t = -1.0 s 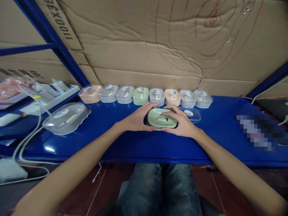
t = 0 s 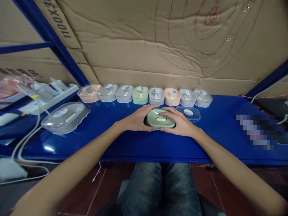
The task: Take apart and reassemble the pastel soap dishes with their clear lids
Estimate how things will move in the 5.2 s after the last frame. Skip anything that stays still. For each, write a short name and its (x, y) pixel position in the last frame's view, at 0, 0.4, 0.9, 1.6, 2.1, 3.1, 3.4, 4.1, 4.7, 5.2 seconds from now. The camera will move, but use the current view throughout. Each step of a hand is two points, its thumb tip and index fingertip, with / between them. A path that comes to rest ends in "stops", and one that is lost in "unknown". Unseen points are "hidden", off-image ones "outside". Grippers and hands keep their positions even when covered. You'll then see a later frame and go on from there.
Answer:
green soap dish: (161, 119) (161, 120) (161, 119) (165, 121) (166, 120) (165, 120) (165, 120) (166, 121) (167, 121) (159, 119)
clear lid of green soap dish: (191, 113) (183, 112) (185, 112) (167, 114) (166, 116) (166, 117) (166, 117) (166, 117) (167, 116) (158, 115)
left hand: (157, 131)/(161, 106) (156, 132)/(161, 111) (155, 131)/(158, 110) (161, 131)/(161, 104) (161, 130)/(163, 107) (161, 129)/(162, 108) (161, 129)/(163, 108) (162, 131)/(163, 105) (162, 130)/(173, 115) (151, 132)/(163, 118)
right hand: (160, 130)/(157, 116) (176, 113)/(174, 106) (184, 120)/(180, 109) (165, 124)/(165, 109) (163, 127)/(162, 111) (162, 128)/(159, 114) (162, 128)/(160, 112) (167, 114)/(163, 108) (172, 108)/(165, 107) (176, 104)/(169, 105)

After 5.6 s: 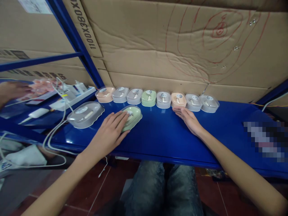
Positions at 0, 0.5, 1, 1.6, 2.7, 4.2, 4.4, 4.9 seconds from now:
green soap dish: (131, 118) (111, 117) (108, 117) stops
clear lid of green soap dish: (130, 114) (110, 113) (108, 113) (106, 113) stops
left hand: (129, 130)/(133, 114) (111, 127)/(109, 112) (109, 126)/(104, 111) (111, 123)/(102, 111) (110, 122)/(98, 109) (109, 122)/(99, 112) stops

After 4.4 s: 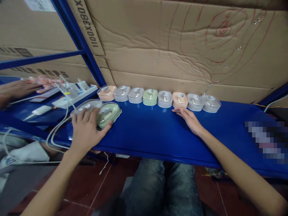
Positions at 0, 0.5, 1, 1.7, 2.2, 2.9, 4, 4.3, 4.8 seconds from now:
gray soap dish shell: (211, 105) (211, 105) (209, 103) (215, 112) (204, 122) (174, 118) (174, 120) stops
clear lid of gray soap dish: (212, 101) (212, 101) (210, 99) (215, 107) (205, 118) (174, 114) (174, 117) (175, 116) (183, 106)
cream soap dish base: hidden hidden hidden hidden (203, 122) (173, 118) (173, 121) stops
left hand: (110, 120)/(100, 109) (110, 120)/(100, 110) (113, 119)/(103, 105) (172, 109)/(173, 102) (170, 111)/(170, 107) (177, 126)/(172, 110) (171, 131)/(176, 110) (171, 131)/(173, 105) (171, 133)/(172, 103)
right hand: (180, 108)/(174, 110) (180, 108)/(174, 110) (206, 101)/(209, 94) (208, 109)/(222, 106) (203, 127)/(204, 114) (184, 107)/(187, 122) (171, 130)/(173, 109) (173, 126)/(174, 110) (190, 104)/(180, 108)

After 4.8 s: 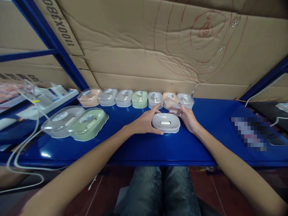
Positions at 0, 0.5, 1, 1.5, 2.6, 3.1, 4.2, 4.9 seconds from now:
gray soap dish shell: (166, 123) (162, 123) (162, 123) (163, 123) (184, 101) (186, 100) (165, 119) (164, 121)
clear lid of gray soap dish: (174, 107) (188, 112) (188, 116) (192, 116) stops
cream soap dish base: (166, 123) (161, 123) (162, 123) (163, 123) (164, 123) (163, 123) (163, 130) (164, 122)
left hand: (164, 136)/(162, 104) (158, 135)/(161, 116) (157, 135)/(162, 117) (160, 134)/(164, 114) (161, 134)/(161, 107) (160, 134)/(162, 109) (162, 129)/(164, 108) (160, 133)/(164, 112)
right hand: (180, 104)/(171, 109) (187, 118)/(186, 109) (188, 125)/(186, 110) (162, 134)/(158, 114) (197, 94)/(180, 93) (200, 93)/(179, 96) (164, 129)/(164, 114) (162, 134)/(162, 116)

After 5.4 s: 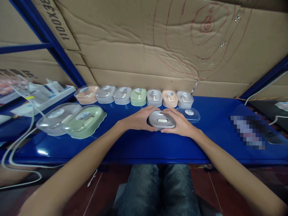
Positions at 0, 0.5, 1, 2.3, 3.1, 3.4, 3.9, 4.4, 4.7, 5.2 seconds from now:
gray soap dish shell: (162, 120) (163, 120) (163, 121) (167, 121) (166, 121) (166, 121) (165, 121) (166, 121) (167, 122) (165, 124)
clear lid of gray soap dish: (190, 114) (185, 112) (186, 111) (167, 117) (166, 118) (166, 118) (165, 118) (166, 118) (167, 118) (165, 120)
left hand: (158, 132)/(162, 112) (158, 132)/(163, 113) (158, 132)/(163, 113) (163, 132)/(164, 105) (163, 133)/(162, 107) (163, 133)/(162, 106) (164, 134)/(163, 107) (164, 133)/(165, 108) (164, 134)/(165, 109) (158, 137)/(166, 118)
right hand: (161, 133)/(160, 115) (180, 118)/(181, 111) (183, 117)/(181, 107) (163, 129)/(160, 112) (163, 131)/(158, 115) (163, 131)/(157, 115) (163, 130)/(155, 116) (163, 128)/(157, 116) (170, 115)/(165, 109) (176, 106)/(169, 107)

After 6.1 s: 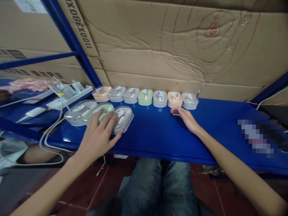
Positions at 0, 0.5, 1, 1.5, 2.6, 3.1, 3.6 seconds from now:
gray soap dish with clear lid: (190, 101) (190, 101) (190, 101) (190, 101) (192, 104) (185, 115) (176, 118)
left hand: (121, 129)/(120, 114) (122, 126)/(117, 112) (125, 125)/(116, 113) (126, 124)/(120, 109) (169, 111)/(170, 109) (173, 120)/(170, 104) (172, 129)/(174, 110)
right hand: (177, 108)/(171, 111) (177, 108)/(171, 112) (176, 109)/(171, 112) (182, 107)/(180, 108) (188, 109)/(200, 102) (186, 124)/(184, 107) (173, 126)/(171, 109)

